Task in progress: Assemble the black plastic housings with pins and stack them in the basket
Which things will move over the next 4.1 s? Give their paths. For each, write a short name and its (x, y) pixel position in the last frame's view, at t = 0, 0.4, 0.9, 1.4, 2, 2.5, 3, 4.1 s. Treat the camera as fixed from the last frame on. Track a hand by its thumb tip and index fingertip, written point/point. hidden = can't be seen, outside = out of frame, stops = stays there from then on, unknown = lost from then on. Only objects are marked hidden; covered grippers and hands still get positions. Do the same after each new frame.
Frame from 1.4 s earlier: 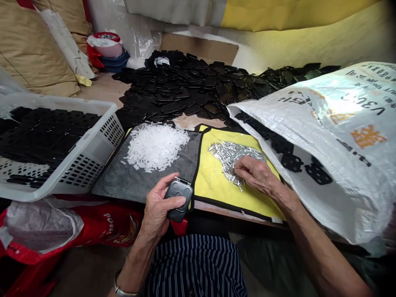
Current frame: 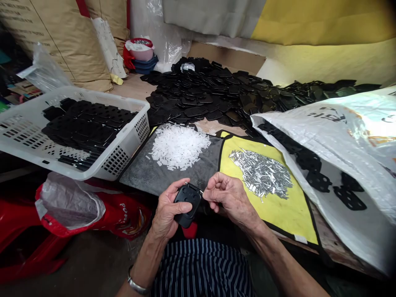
black plastic housing with holes: (187, 205) (186, 203) (184, 202) (168, 213) (66, 128) (78, 154) (84, 155) (79, 155)
small metal pin: (202, 193) (196, 190) (193, 187) (184, 201) hidden hidden hidden hidden
left hand: (192, 204)/(187, 179) (191, 205)/(185, 179) (190, 202)/(183, 178) (171, 217)/(169, 183) (158, 223)/(162, 215) (167, 218)/(169, 216) (169, 217)/(171, 215) (163, 221)/(164, 216)
right hand: (205, 194)/(210, 188) (202, 193)/(206, 189) (197, 185)/(201, 187) (172, 194)/(182, 198) (68, 111)/(84, 114) (66, 148)/(70, 147) (68, 151)/(74, 150) (63, 153)/(68, 148)

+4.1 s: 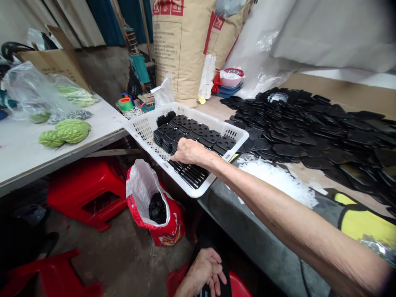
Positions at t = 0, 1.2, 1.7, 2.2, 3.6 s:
smooth black plastic housing plate: hidden hidden (321, 162) (305, 296) (256, 279)
right hand: (173, 158)/(179, 155) (304, 159)/(293, 144) (338, 168)/(325, 165) unknown

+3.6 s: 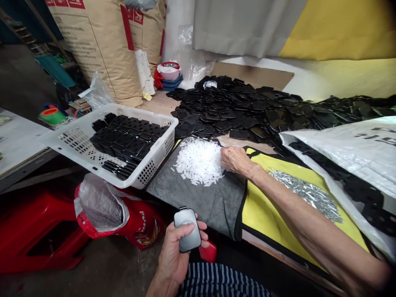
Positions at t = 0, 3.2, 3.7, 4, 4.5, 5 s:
smooth black plastic housing plate: (187, 229) (235, 234) (214, 234) (226, 257) (204, 288) (183, 273)
left hand: (194, 224)/(196, 216) (225, 213)/(249, 230) (200, 209)/(229, 222) (219, 233)/(242, 253) (211, 276)/(215, 281) (189, 266)/(195, 267)

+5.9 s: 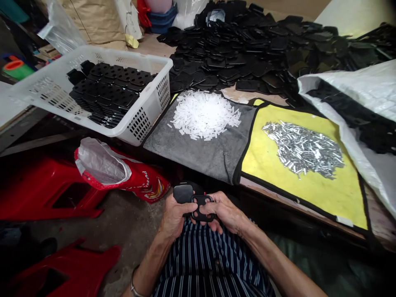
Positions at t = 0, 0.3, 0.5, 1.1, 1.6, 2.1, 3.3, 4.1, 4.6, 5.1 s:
smooth black plastic housing plate: (184, 198) (187, 201) (192, 203) (199, 204) (211, 212) (222, 200) (222, 205) (232, 176) (223, 173) (229, 167)
perforated black plastic plate: (204, 208) (201, 214) (204, 224) (200, 206) (211, 213) (222, 201) (222, 206) (232, 177) (223, 174) (229, 169)
left hand: (198, 204)/(194, 194) (196, 208)/(197, 198) (202, 215)/(202, 203) (206, 199)/(208, 207) (217, 207)/(219, 206) (227, 199)/(237, 198) (223, 192)/(225, 197) (239, 165)/(236, 170) (232, 168)/(227, 168) (216, 162)/(220, 168)
right hand: (199, 207)/(197, 215) (214, 207)/(207, 199) (209, 215)/(205, 215) (204, 204)/(209, 211) (229, 212)/(231, 220) (284, 180)/(280, 174) (224, 192)/(223, 195) (298, 170)/(294, 172) (315, 149)/(313, 155) (246, 150)/(244, 149)

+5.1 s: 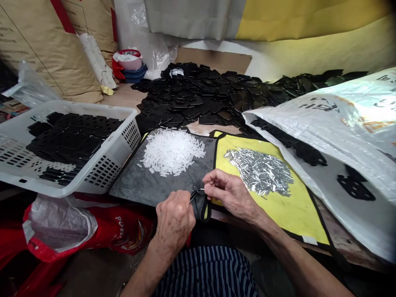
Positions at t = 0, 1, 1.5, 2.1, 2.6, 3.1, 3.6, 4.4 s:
smooth black plastic housing plate: (197, 205) (187, 196) (182, 192) (185, 223) (165, 226) (167, 230) (168, 231) (158, 238)
perforated black plastic plate: (197, 206) (187, 197) (182, 193) (185, 224) (165, 227) (167, 231) (168, 232) (158, 239)
small metal pin: (201, 189) hidden hidden (184, 197) (164, 202) (165, 206) (164, 210) (155, 211)
small metal pin: hidden hidden hidden hidden (178, 209) (179, 212) (178, 213) (167, 214)
left hand: (184, 201)/(189, 206) (186, 201)/(192, 207) (186, 194)/(182, 187) (193, 221)/(181, 192) (169, 224)/(164, 197) (173, 230)/(164, 201) (177, 229)/(164, 201) (165, 238)/(157, 205)
right hand: (205, 187)/(205, 186) (199, 198)/(192, 196) (266, 194)/(260, 193) (253, 199)/(255, 207) (181, 209)/(183, 209) (179, 211)/(184, 205) (173, 216)/(170, 214) (163, 220)/(162, 222)

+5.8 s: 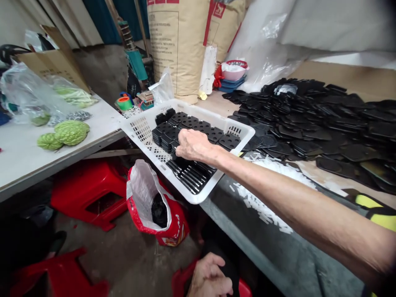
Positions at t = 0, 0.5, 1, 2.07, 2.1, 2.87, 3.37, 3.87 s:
smooth black plastic housing plate: (334, 166) (334, 166) (334, 166) (334, 166) (334, 166) (320, 228) outside (257, 273)
left hand: (230, 281)/(224, 265) (231, 283)/(224, 266) (230, 274)/(229, 271) outside outside outside outside (282, 275)/(282, 270)

